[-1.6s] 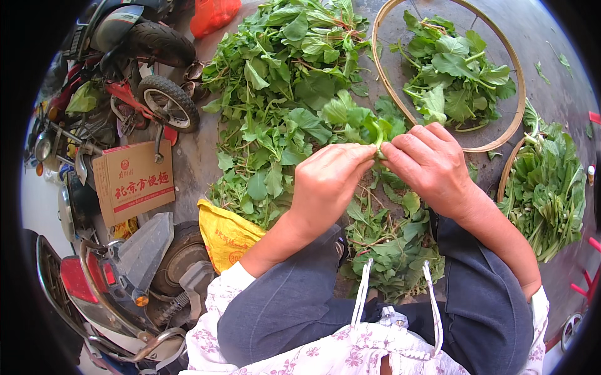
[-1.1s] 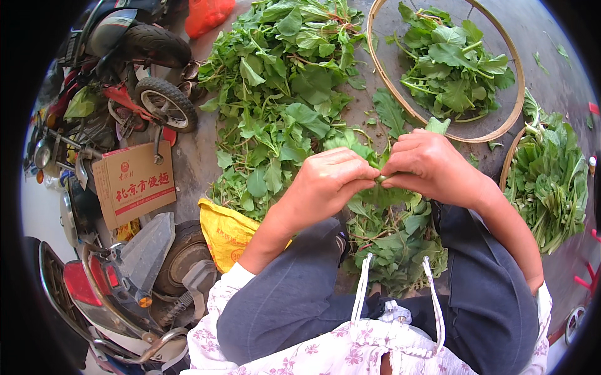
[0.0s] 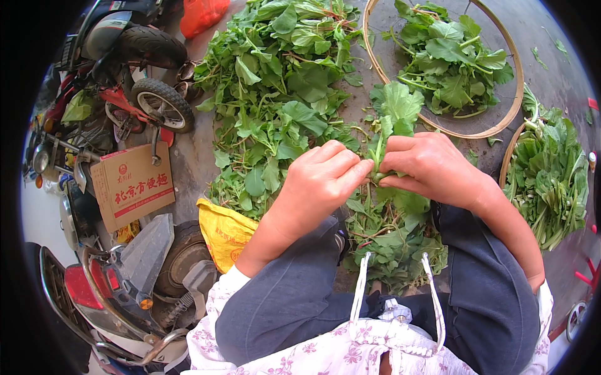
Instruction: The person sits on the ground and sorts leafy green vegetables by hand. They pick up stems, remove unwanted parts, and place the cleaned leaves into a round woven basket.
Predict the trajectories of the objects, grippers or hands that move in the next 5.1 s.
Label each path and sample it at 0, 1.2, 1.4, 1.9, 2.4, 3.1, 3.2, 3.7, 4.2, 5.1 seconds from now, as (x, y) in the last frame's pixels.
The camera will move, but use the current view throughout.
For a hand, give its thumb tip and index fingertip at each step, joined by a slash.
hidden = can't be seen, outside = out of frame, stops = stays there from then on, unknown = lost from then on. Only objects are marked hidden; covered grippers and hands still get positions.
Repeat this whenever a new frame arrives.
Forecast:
large leafy green plant: (387, 148) (383, 125) (374, 126) (374, 105) (380, 114) (390, 115) (390, 118) (387, 125) (390, 130) (404, 150)
left hand: (359, 179)/(369, 161) (360, 150)/(353, 138) (360, 151)/(356, 138) (363, 147)/(362, 126) (361, 141)/(362, 121) (344, 155)/(363, 138) (344, 155)/(363, 138) (345, 145)/(352, 128) (350, 138)/(347, 126) (340, 139)/(337, 128)
right hand: (391, 184)/(398, 170) (394, 143)/(408, 134) (383, 148)/(395, 140) (385, 139)/(394, 133) (375, 138)/(374, 152) (406, 125)/(392, 108) (405, 129)/(393, 111) (389, 150)/(397, 138) (374, 156)/(385, 145) (411, 124)/(403, 113)

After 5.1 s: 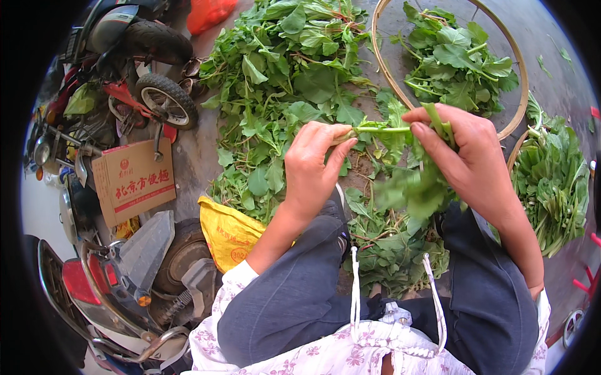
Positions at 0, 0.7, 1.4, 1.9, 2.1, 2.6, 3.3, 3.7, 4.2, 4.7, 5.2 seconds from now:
large leafy green plant: (411, 155) (415, 214) (414, 215) (429, 166) (480, 81) (440, 58) stops
wilted green leaf with curved stalk: hidden hidden hidden hidden hidden hidden (397, 145) (399, 144) (370, 208) hidden hidden
left hand: (348, 141)/(345, 130) (372, 209)/(379, 194) (376, 214)/(381, 208) (364, 165)/(378, 175) (385, 217)/(392, 214) (346, 103)/(342, 90) (347, 134)/(345, 127) (386, 154)/(389, 127) (373, 198)/(376, 194) (285, 156)/(278, 154) (278, 155)/(274, 154)
right hand: (421, 129)/(413, 118) (394, 213)/(399, 212) (397, 221)/(404, 215) (439, 118)/(434, 129) (526, 49)/(514, 36) (435, 113)/(436, 84) (411, 150)/(406, 147) (417, 147)/(413, 146) (415, 151)/(411, 150) (412, 156)/(409, 155) (412, 157)/(407, 155)

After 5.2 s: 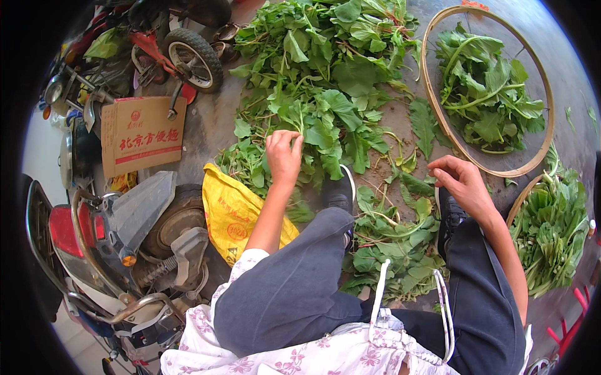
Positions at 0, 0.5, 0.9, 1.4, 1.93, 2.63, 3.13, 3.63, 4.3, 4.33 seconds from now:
small green sprig: (300, 129) (410, 149) (424, 166) (422, 167) (425, 176) (422, 177) (423, 174) (424, 179) (437, 192) (439, 188)
left hand: (301, 138)/(297, 136) (378, 147)/(384, 150) (402, 160)/(406, 164) (414, 170)/(416, 162) (402, 182)/(401, 172) (410, 169)/(408, 160) (407, 172)/(410, 169) (412, 166)/(412, 165) (410, 166)/(410, 189) (410, 166)/(409, 188)
right hand: (436, 171)/(431, 168) (435, 164)/(433, 155) (429, 170)/(425, 146) (424, 171)/(421, 171) (431, 168)/(427, 171) (423, 173)/(422, 181) (426, 176)/(421, 179) (426, 174)/(416, 186) (427, 175)/(414, 190) (426, 175)/(414, 190)

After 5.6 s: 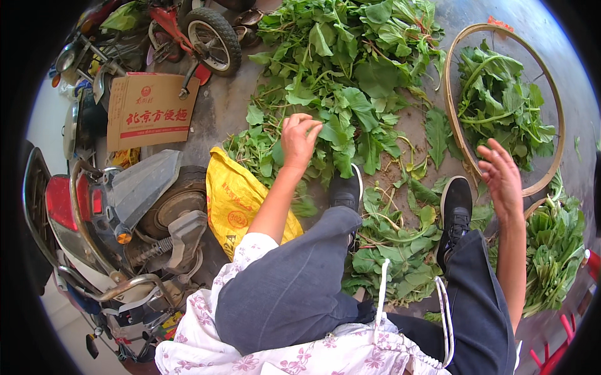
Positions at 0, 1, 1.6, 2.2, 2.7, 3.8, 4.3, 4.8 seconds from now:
single broad green leaf with stalk: (327, 133) (383, 119) (530, 98) hidden hidden hidden hidden hidden
thin branching leafy stem: hidden hidden hidden (326, 104) (360, 86) (434, 185) (438, 178) (433, 190)
left hand: (322, 131)/(320, 124) (361, 103)/(371, 99) (306, 110)/(306, 101) (317, 104)/(312, 107) (326, 106)/(339, 96) (425, 181)/(439, 168) (428, 177)/(425, 174) (429, 162)/(426, 165)
right hand: (496, 151)/(492, 141) (440, 172)/(429, 164) (529, 136)/(526, 127) (468, 161)/(464, 148) (466, 163)/(457, 156) (431, 188)/(428, 189) (440, 182)/(442, 179) (448, 165)/(436, 170)

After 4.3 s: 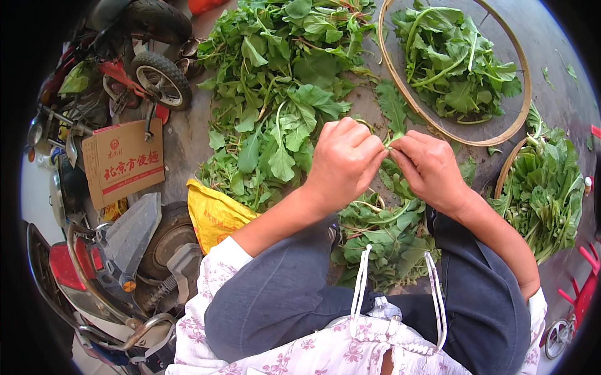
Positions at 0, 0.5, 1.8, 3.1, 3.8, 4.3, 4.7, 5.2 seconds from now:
thin branching leafy stem: (392, 150) (390, 164) (463, 59) hidden hidden hidden hidden hidden
leafy green plant with long pale root: hidden hidden (288, 103) (304, 64) (397, 115) (395, 121) (400, 115) (383, 97)
left hand: (382, 152)/(376, 151) (377, 138)/(376, 141) (269, 105)/(266, 103) (275, 97)/(283, 96) (370, 137)/(382, 143) (369, 144)/(378, 147) (375, 151)/(384, 146) (354, 131)/(361, 122)
right hand: (396, 154)/(398, 150) (398, 134)/(389, 143) (489, 75)/(495, 49) (411, 136)/(406, 128) (405, 145)/(404, 124) (401, 141)/(402, 126) (398, 149)/(398, 141) (399, 208)/(399, 199)

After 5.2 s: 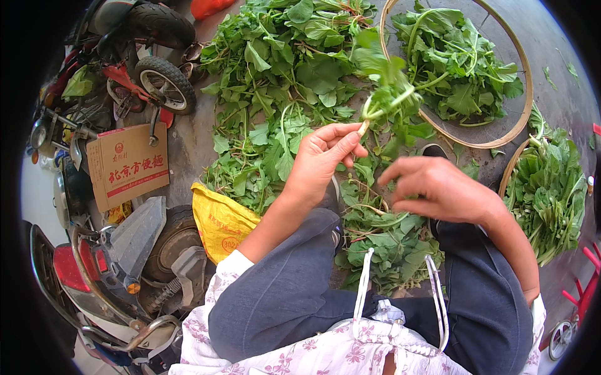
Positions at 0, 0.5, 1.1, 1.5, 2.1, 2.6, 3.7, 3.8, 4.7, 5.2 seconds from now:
leafy green plant with long pale root: (385, 101) (394, 136) (386, 142) (384, 144) (389, 146) (372, 128) (397, 180) (397, 177) (390, 152) (401, 169)
left hand: (356, 136)/(363, 127) (368, 155)/(377, 143) (372, 156)/(391, 174) (382, 164)/(389, 170) (387, 169)/(391, 163) (371, 155)/(374, 155) (384, 200)/(383, 191) (380, 193)/(378, 185) (369, 173)/(368, 164) (382, 187)/(378, 183)
right hand: (401, 213)/(401, 204) (405, 156)/(410, 143) (412, 170)/(414, 164) (407, 165)/(413, 159) (402, 166)/(402, 176) (413, 172)/(417, 168) (403, 196)/(413, 195) (414, 162)/(418, 173) (403, 168)/(396, 144) (405, 189)/(416, 179)

